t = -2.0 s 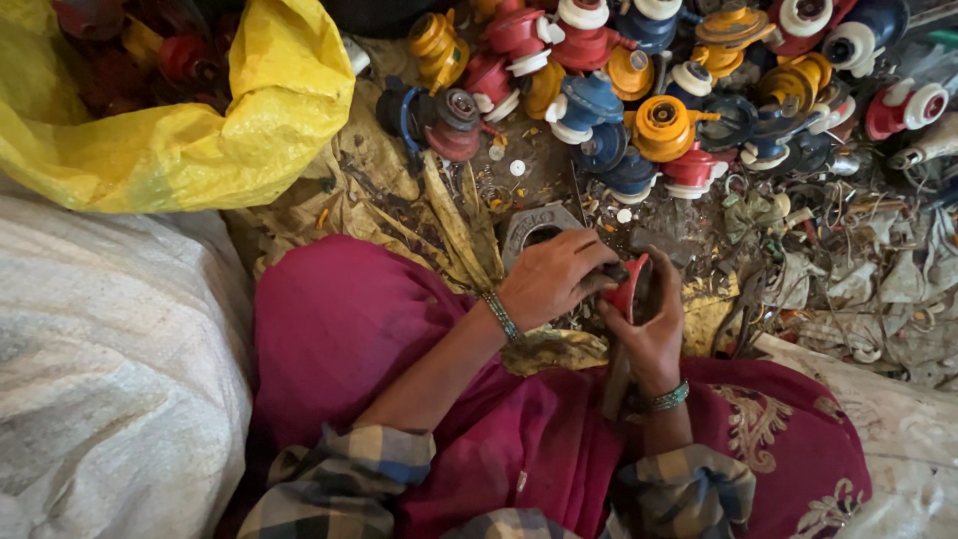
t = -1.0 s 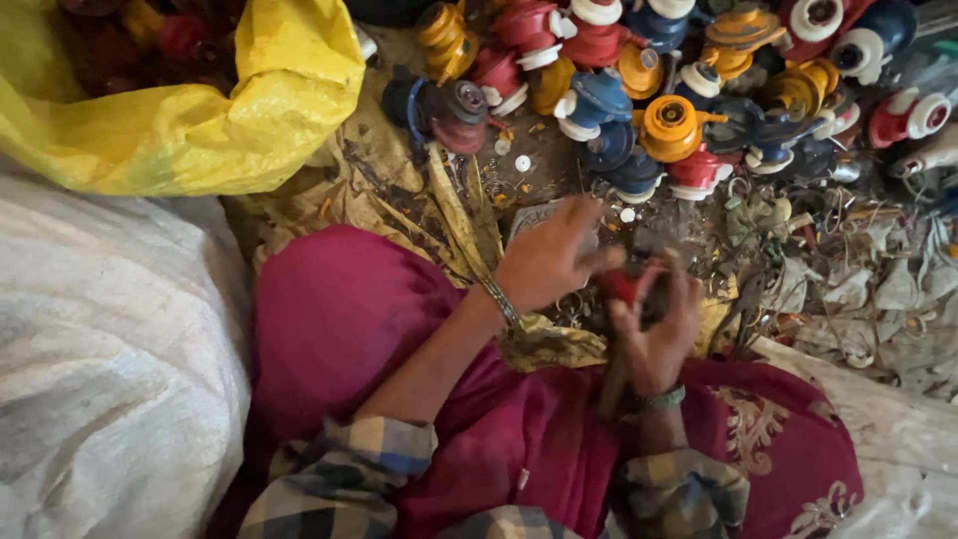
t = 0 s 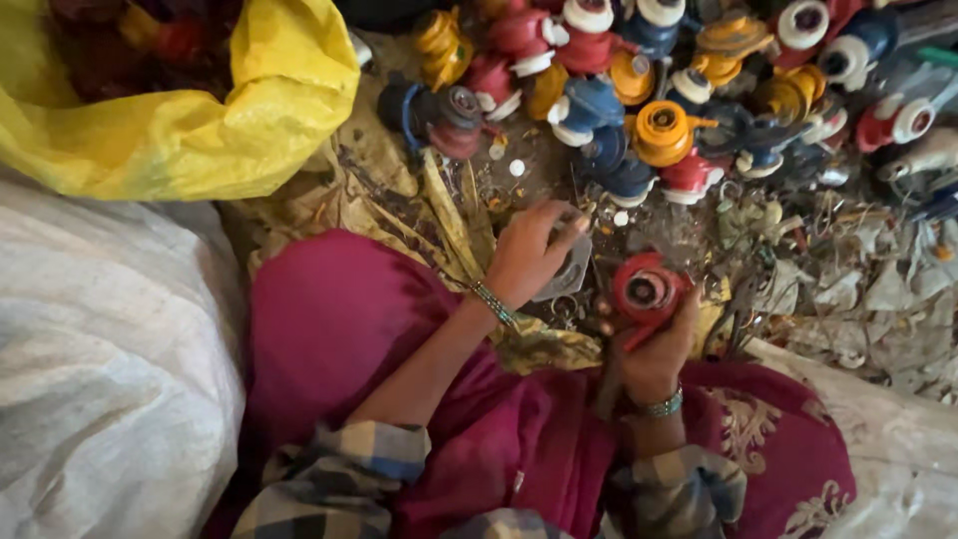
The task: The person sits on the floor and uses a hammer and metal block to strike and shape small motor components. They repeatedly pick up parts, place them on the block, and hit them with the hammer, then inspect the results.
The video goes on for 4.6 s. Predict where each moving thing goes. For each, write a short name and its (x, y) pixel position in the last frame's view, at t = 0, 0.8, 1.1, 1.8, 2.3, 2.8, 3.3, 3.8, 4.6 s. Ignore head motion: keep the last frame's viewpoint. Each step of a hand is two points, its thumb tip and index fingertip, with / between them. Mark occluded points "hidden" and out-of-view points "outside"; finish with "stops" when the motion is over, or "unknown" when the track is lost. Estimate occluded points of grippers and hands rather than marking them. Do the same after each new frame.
red metal regulator housing: (647, 292) (644, 298) (652, 302) (639, 299) (627, 297) (622, 287) (597, 266) (542, 271) (498, 210)
wooden-handled hammer: (623, 337) (623, 337) (623, 337) (623, 337) (623, 337) (623, 337) (623, 337) (623, 337) (650, 325)
left hand: (586, 221)/(575, 214) (634, 326)/(655, 272) (640, 328)/(649, 275) (629, 299)/(636, 271) (613, 289)/(618, 264) (608, 278)/(618, 252) (595, 301)/(595, 238) (508, 237)/(514, 242) (464, 174)/(470, 193)
right hand: (707, 285)/(650, 255) (698, 296)/(653, 266) (677, 296)/(639, 266) (680, 291)/(633, 262) (673, 290)/(618, 255) (671, 297)/(620, 260) (605, 298)/(632, 261) (539, 315)/(575, 266) (645, 302)/(631, 306)

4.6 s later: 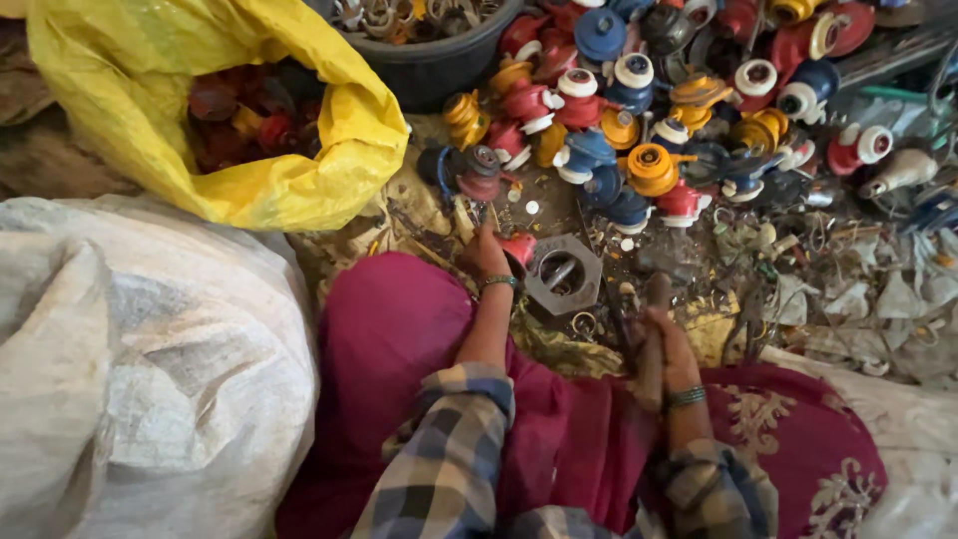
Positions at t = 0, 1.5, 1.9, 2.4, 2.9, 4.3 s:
wooden-handled hammer: (656, 326) (560, 276) (584, 296) (692, 236) (678, 218) (669, 316)
left hand: (486, 222)/(493, 238) (470, 235)/(474, 244) (478, 242)/(497, 251) (477, 244)/(491, 252) (480, 246)/(492, 252) (484, 241)/(499, 244)
right hand: (650, 310)/(640, 317) (565, 338)/(583, 308) (573, 335)/(592, 311) (617, 317)/(655, 294) (624, 296)/(645, 286) (658, 311)/(662, 322)

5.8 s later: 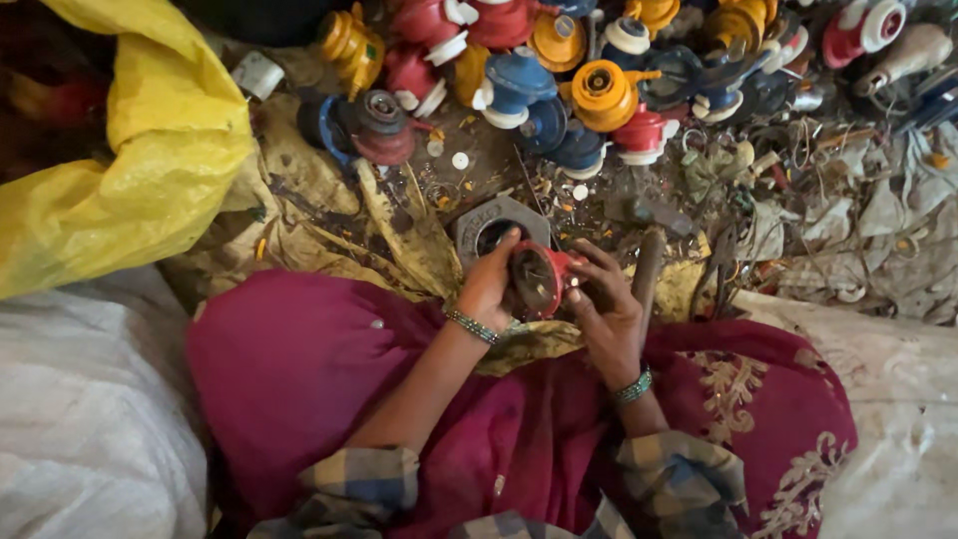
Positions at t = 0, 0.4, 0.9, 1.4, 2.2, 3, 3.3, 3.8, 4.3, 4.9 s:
red metal regulator housing: (545, 279) (546, 272) (556, 265) (560, 266) (578, 272) (546, 268) (552, 271) (596, 312) (501, 281) (501, 248)
wooden-handled hammer: (647, 273) (647, 273) (647, 273) (647, 273) (647, 273) (647, 273) (647, 273) (647, 273) (640, 306) (638, 298)
left hand: (513, 231)/(529, 243) (519, 232)/(539, 240) (521, 228)/(533, 241) (528, 234)/(538, 247) (553, 249)/(571, 220) (442, 180)/(449, 151) (527, 244)/(542, 212) (594, 300)/(574, 287) (495, 245)/(471, 251) (456, 264)/(472, 241)
right hand: (568, 290)/(571, 264) (581, 284)/(587, 264) (593, 278)/(592, 261) (599, 273)/(590, 255) (579, 298)/(600, 247) (548, 297)/(571, 262) (556, 293)/(576, 264) (633, 273)/(583, 272) (669, 268)/(654, 259) (649, 272)/(640, 266)

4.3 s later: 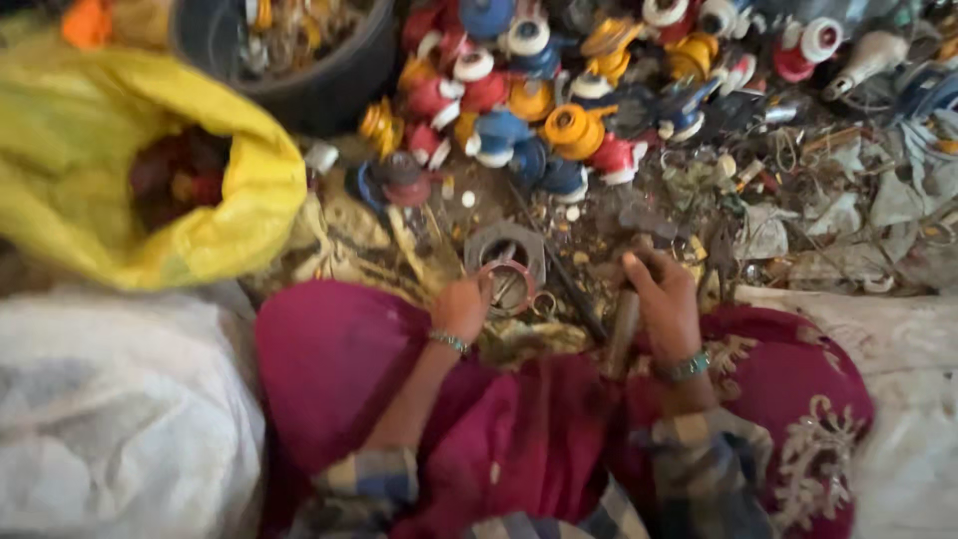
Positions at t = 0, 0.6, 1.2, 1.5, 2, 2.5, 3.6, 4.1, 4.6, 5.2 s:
red metal regulator housing: (507, 286) (502, 257) (438, 261) (492, 276) (486, 284) (442, 287) (494, 284) (512, 281) (490, 308) (481, 306)
wooden-handled hammer: (630, 299) (632, 295) (623, 293) (620, 296) (622, 294) (618, 290) stops
left hand: (495, 253)/(485, 266) (468, 273)/(478, 253) (462, 277)/(455, 302) (469, 266)/(481, 293) (460, 274)/(498, 279) (459, 288)/(473, 304) (483, 266)/(481, 272) (471, 272)/(496, 264) (462, 262)/(513, 274) (453, 259)/(534, 251)
right hand: (630, 252)/(622, 249) (624, 263)/(621, 262) (606, 268)/(607, 263) (602, 271)/(605, 266) (587, 278)/(586, 269) (565, 288)/(568, 279) (587, 269)/(589, 263) (505, 334)/(522, 280) (504, 331)/(522, 298) (500, 334)/(521, 298)

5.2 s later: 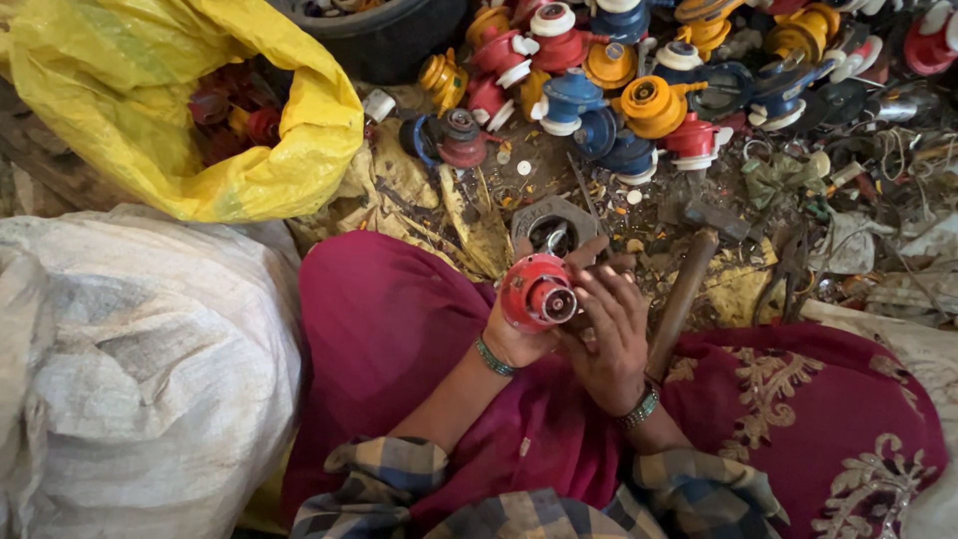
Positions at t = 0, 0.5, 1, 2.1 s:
red metal regulator housing: (539, 293) (534, 296) (547, 297) (503, 262)
left hand: (515, 241)/(602, 242) (524, 243)/(601, 244) (495, 246)/(588, 253) (468, 221)/(514, 235)
right hand: (555, 325)/(583, 291) (552, 325)/(582, 286) (562, 328)/(587, 299) (596, 293)/(586, 241)

